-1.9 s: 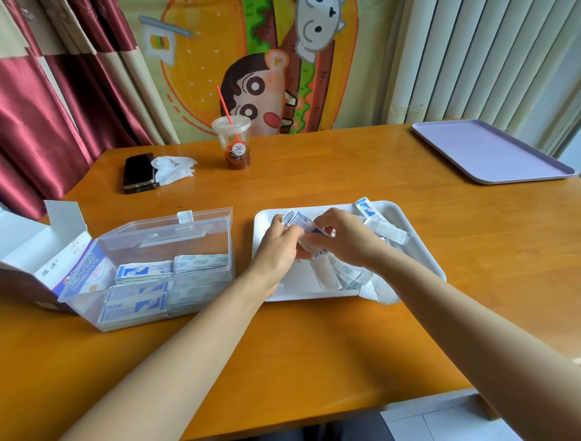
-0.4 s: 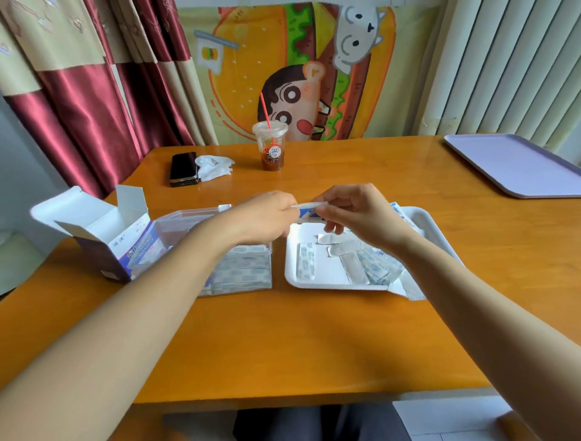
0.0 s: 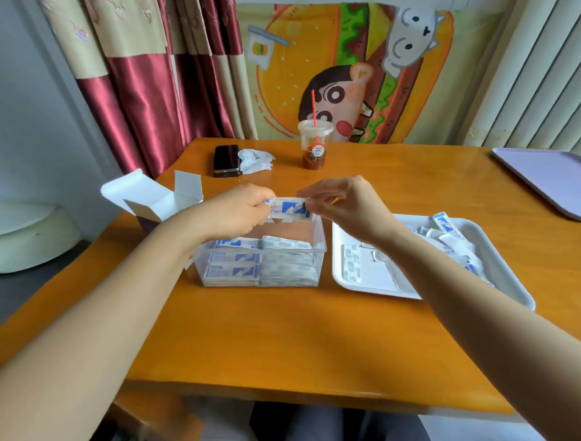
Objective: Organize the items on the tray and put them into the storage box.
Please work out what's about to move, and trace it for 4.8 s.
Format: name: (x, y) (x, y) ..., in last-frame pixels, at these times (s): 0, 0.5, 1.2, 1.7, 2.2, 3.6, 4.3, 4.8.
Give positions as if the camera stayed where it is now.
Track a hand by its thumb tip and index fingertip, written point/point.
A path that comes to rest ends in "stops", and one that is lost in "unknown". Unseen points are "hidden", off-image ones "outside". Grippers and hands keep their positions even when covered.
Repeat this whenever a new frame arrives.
stack of blue-and-white wrapped bandages: (289, 209) (252, 224) (236, 245) (251, 247) (248, 243) (238, 240) stops
blue-and-white wrapped bandage: hidden hidden hidden hidden hidden (405, 252) (436, 222) (460, 220)
left hand: (265, 208)/(258, 215) (226, 224)/(226, 231) (223, 236)/(220, 242) (241, 242)/(240, 248) (236, 237)/(246, 237) (385, 248)/(391, 249) (384, 257)/(405, 244) (388, 232)/(395, 231)
right hand: (306, 201)/(299, 196) (268, 218)/(260, 216) (252, 238)/(248, 238) (248, 235)/(251, 243) (259, 235)/(253, 239) (412, 267)/(411, 245) (445, 234)/(443, 236) (465, 225)/(466, 231)

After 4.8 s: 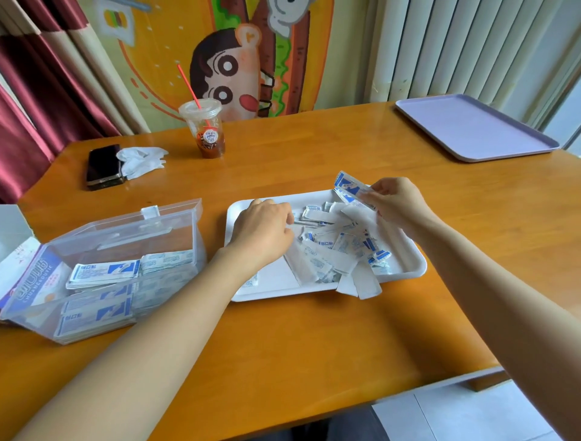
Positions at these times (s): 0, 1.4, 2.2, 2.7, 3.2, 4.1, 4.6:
blue-and-white wrapped bandage: (356, 189) (305, 179) (297, 199) (297, 201) (291, 226) (281, 271) (283, 243)
blue-and-white wrapped bandage: (302, 224) (282, 211) (283, 214) (279, 206) hidden hidden hidden
left hand: (282, 220)/(292, 216) (282, 206)/(293, 201) (286, 204)/(297, 201) (274, 202)/(288, 200) (258, 231)/(282, 217) (260, 265)/(265, 255) (246, 245)/(259, 247)
right hand: (361, 194)/(364, 199) (311, 189)/(313, 195) (302, 211)/(300, 215) (300, 216)/(297, 226) (281, 256)/(286, 264) (289, 271)/(284, 269) (291, 243)/(290, 244)

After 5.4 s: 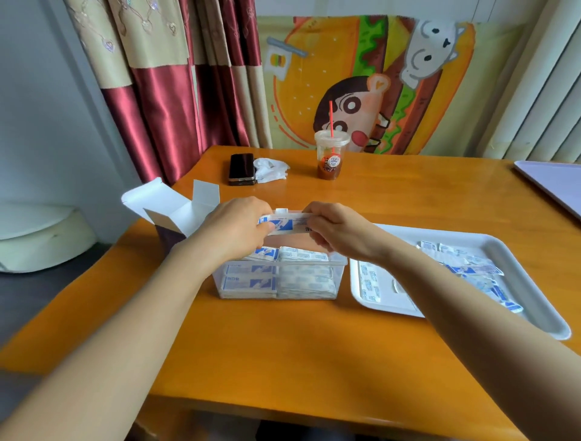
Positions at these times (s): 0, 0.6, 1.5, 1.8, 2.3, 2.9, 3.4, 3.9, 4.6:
blue-and-white wrapped bandage: (286, 223) (286, 232) (271, 249) (266, 254) (266, 255) (268, 254) (251, 249) stops
small bunch of white wrapped bandages: hidden hidden hidden hidden hidden hidden hidden (419, 276) (432, 250)
left hand: (273, 220)/(264, 231) (239, 232)/(243, 229) (252, 251)/(259, 246) (253, 255)/(259, 236) (255, 253)/(258, 250) (254, 246)/(250, 249) (392, 232)/(400, 231) (412, 288)/(414, 256) (415, 285)/(415, 258)
right hand: (310, 217)/(309, 231) (297, 225)/(294, 227) (268, 244)/(265, 247) (281, 237)/(269, 238) (272, 255)/(270, 257) (278, 250)/(282, 266) (405, 248)/(396, 247) (435, 287)/(422, 267) (440, 263)/(440, 248)

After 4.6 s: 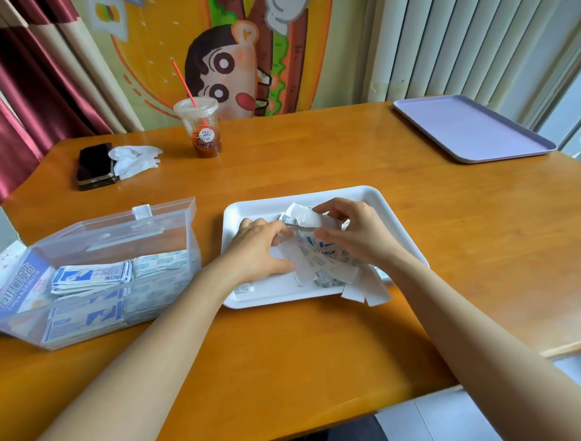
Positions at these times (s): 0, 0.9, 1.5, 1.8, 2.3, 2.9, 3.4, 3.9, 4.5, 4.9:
small bunch of white wrapped bandages: (307, 219) (302, 219) (319, 210) (332, 205) (330, 204) (312, 228) (308, 227) (295, 223) (294, 227) (303, 233)
white wrapped bandage: hidden hidden hidden hidden (374, 286) (374, 286) (374, 286) (337, 227) (357, 210) (328, 220)
left hand: (295, 261)/(294, 230) (278, 233)/(282, 235) (259, 243)/(277, 252) (308, 244)/(325, 227) (299, 236)/(300, 242) (297, 212)/(325, 233) (304, 244)/(312, 245) (292, 233)/(302, 235) (292, 229)/(304, 227) (301, 232)/(314, 235)
right hand: (315, 231)/(314, 214) (308, 236)/(305, 223) (325, 225)/(323, 213) (333, 222)/(335, 210) (344, 199)/(341, 213) (327, 220)/(331, 231) (351, 262)/(388, 273) (337, 228)/(349, 235) (362, 218)/(360, 210) (333, 230)/(333, 221)

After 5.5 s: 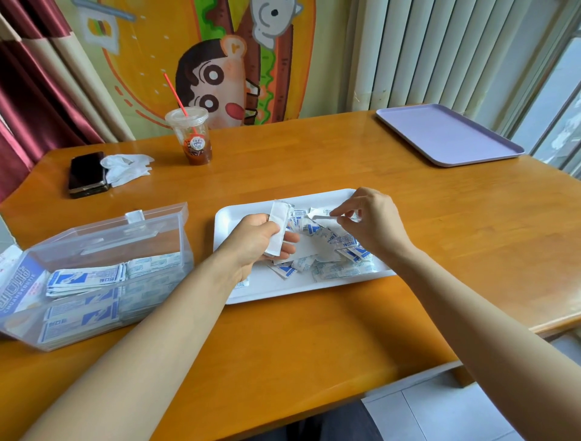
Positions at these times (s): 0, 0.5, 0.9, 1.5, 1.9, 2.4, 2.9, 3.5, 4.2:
small bunch of white wrapped bandages: (277, 228) (276, 231) (280, 238) (284, 239) (283, 236) (276, 238) (281, 220) (277, 231) (288, 274)
white wrapped bandage: (327, 217) (319, 215) (325, 213) (300, 224) (299, 228) (297, 228) hidden hidden hidden
left hand: (273, 229)/(288, 225) (274, 236)/(288, 232) (279, 240)/(295, 235) (287, 212)/(311, 230) (284, 231)/(301, 232) (278, 230)/(298, 238) (287, 212)/(305, 225) (277, 213)/(305, 226) (274, 263)/(281, 265)
right hand: (340, 216)/(331, 212) (328, 220)/(324, 208) (328, 222)/(330, 216) (306, 219)/(295, 216) (314, 213)/(303, 208) (313, 220)/(303, 219) (285, 228)/(286, 232) (278, 237)/(284, 234) (306, 273)/(298, 269)

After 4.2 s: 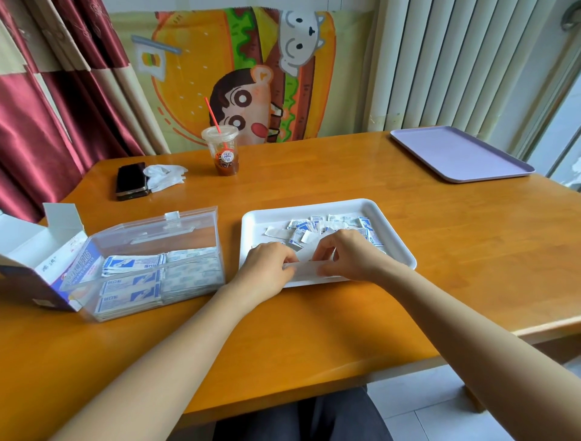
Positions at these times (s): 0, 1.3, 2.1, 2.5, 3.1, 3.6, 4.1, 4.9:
small bunch of white wrapped bandages: (306, 269) (195, 214) (234, 227) (262, 228) (251, 222) hidden hidden (283, 215)
white wrapped bandage: hidden hidden (249, 185) (265, 196) (287, 211) (299, 225) (300, 228) (296, 217)
blue-and-white wrapped bandage: hidden (202, 222) (254, 207) (271, 222) (297, 244) stops
left hand: (294, 259)/(300, 261) (187, 223)/(194, 210) (226, 229)/(232, 215) (252, 233)/(259, 228) (261, 238)/(265, 214) (255, 267)/(272, 259) (260, 278)/(260, 245) (284, 224)/(284, 220)
right hand: (322, 269)/(315, 265) (208, 200)/(215, 205) (264, 187)/(270, 190) (313, 229)/(313, 231) (302, 215)/(301, 207) (314, 226)/(309, 221) (316, 230)/(310, 226) (311, 224)/(309, 219)

